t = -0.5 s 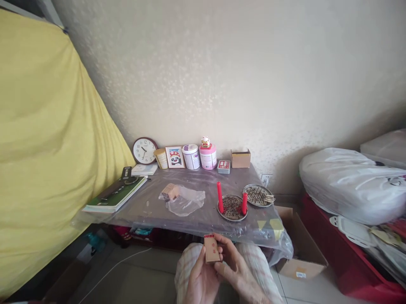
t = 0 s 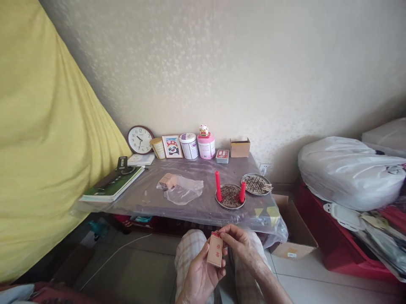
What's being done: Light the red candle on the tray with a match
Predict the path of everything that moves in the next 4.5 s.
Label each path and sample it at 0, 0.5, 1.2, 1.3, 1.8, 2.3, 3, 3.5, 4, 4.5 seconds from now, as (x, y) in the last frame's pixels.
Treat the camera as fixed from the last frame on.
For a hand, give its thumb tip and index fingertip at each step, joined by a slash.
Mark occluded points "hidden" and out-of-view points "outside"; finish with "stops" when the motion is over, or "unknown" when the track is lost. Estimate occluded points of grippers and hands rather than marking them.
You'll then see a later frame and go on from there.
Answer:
brown matchbox with red print: (215, 250) (212, 251) (211, 254) (212, 254) (210, 257) (209, 259) (209, 262) (209, 260) (207, 252) (208, 235)
wooden matchstick: hidden hidden hidden hidden hidden hidden hidden (218, 246) (226, 229) (218, 234)
left hand: (212, 242)/(220, 242) (209, 243)/(218, 244) (207, 245)/(216, 247) (207, 246)/(216, 247) (206, 246)/(215, 248) (206, 248)/(216, 254) (206, 251)/(215, 259) (207, 249)/(216, 254) (203, 244)/(210, 233) (202, 232)/(203, 222)
right hand: (219, 232)/(220, 238) (219, 232)/(217, 238) (219, 238)/(211, 239) (219, 238)/(212, 241) (218, 239)/(213, 243) (219, 244)/(215, 250) (223, 251)/(218, 253) (223, 243)/(218, 250) (233, 228)/(227, 232) (220, 236)/(222, 238)

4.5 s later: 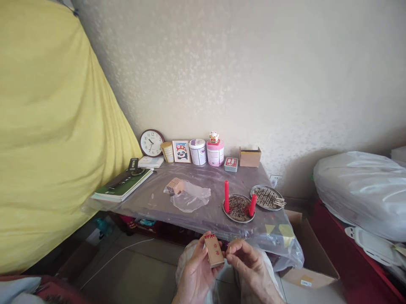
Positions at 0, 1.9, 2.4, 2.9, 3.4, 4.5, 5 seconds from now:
brown matchbox with red print: (214, 251) (217, 244) (216, 245) (222, 247) (222, 245) (218, 243) (218, 240)
wooden matchstick: (225, 251) hidden (233, 243) (244, 233) hidden (227, 244) (232, 235)
left hand: (208, 246)/(209, 234) (211, 249)/(210, 234) (214, 251)/(213, 239) (219, 253)/(220, 242) (219, 252)/(220, 241) (215, 250)/(216, 237) (215, 244)/(217, 238)
right hand: (228, 254)/(230, 256) (228, 253)/(229, 256) (235, 247)/(236, 249) (244, 237)/(244, 229) unknown

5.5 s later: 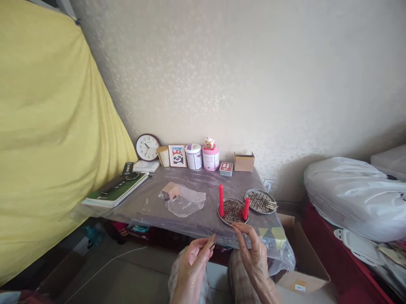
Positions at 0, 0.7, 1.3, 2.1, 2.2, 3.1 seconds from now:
brown matchbox with red print: (211, 241) (212, 238) (206, 240) (202, 244) stops
wooden matchstick: (230, 224) (221, 238) (233, 221) (238, 216) (237, 215) (233, 205)
left hand: (207, 244)/(210, 239) (208, 242)/(212, 238) (202, 243)/(205, 239) (196, 247)/(200, 243) stops
right hand: (237, 228)/(234, 227) (228, 245)/(224, 245) (239, 224)/(238, 227) (244, 217)/(244, 219) (243, 217)/(244, 219) (239, 207)/(241, 208)

